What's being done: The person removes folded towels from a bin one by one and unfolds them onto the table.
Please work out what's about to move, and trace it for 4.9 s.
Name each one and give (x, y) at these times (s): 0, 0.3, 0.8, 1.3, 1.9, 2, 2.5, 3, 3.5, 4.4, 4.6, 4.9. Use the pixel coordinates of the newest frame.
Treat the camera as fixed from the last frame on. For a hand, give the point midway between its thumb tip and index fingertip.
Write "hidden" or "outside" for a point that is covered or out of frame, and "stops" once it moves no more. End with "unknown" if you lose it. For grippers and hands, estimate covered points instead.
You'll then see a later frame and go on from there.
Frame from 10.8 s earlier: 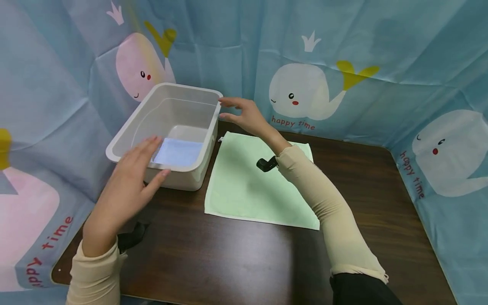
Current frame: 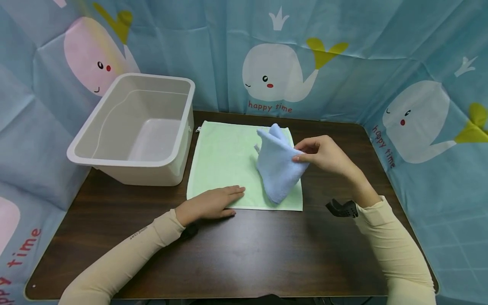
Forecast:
blue towel: (280, 164) (280, 175) (282, 175) (287, 171) (287, 170) (287, 170) (291, 173) (294, 180) stops
left hand: (234, 204) (234, 204) (234, 205) (234, 203) (234, 201) (234, 201) (234, 200) (236, 200) (250, 206) (265, 209) stops
right hand: (290, 156) (297, 152) (291, 152) (295, 148) (300, 160) (302, 164) (307, 170) (311, 178) (266, 198) (284, 188) (287, 187) (306, 183)

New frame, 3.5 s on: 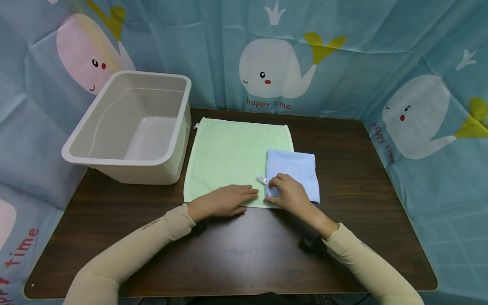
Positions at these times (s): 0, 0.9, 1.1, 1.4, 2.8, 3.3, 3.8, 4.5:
blue towel: (292, 175) (292, 175) (292, 175) (292, 177) (316, 181) stops
left hand: (247, 204) (263, 206) (262, 206) (263, 206) (264, 207) (253, 195) unknown
right hand: (264, 196) (281, 185) (284, 184) (304, 180) (371, 213) (302, 191) (263, 198) (269, 193)

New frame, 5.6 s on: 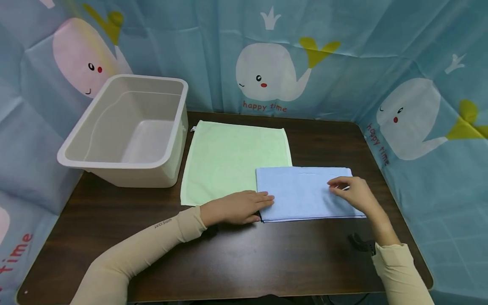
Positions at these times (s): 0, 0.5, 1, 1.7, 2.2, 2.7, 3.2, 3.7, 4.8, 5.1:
left hand: (262, 211) (264, 219) (264, 220) (258, 215) (244, 206) (247, 221) (255, 237) unknown
right hand: (326, 189) (358, 205) (365, 212) (356, 208) (262, 217) (262, 206) (264, 197) (267, 178) (258, 151) (286, 150)

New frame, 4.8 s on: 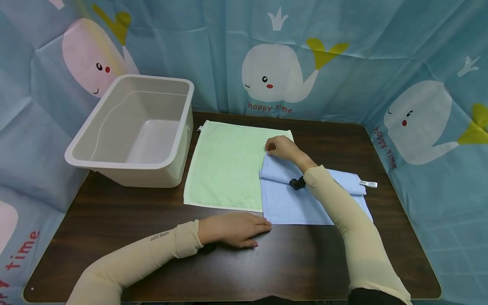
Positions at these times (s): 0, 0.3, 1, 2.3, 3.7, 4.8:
right hand: (262, 152) (291, 152) (353, 178) (343, 153) (266, 150) (267, 204)

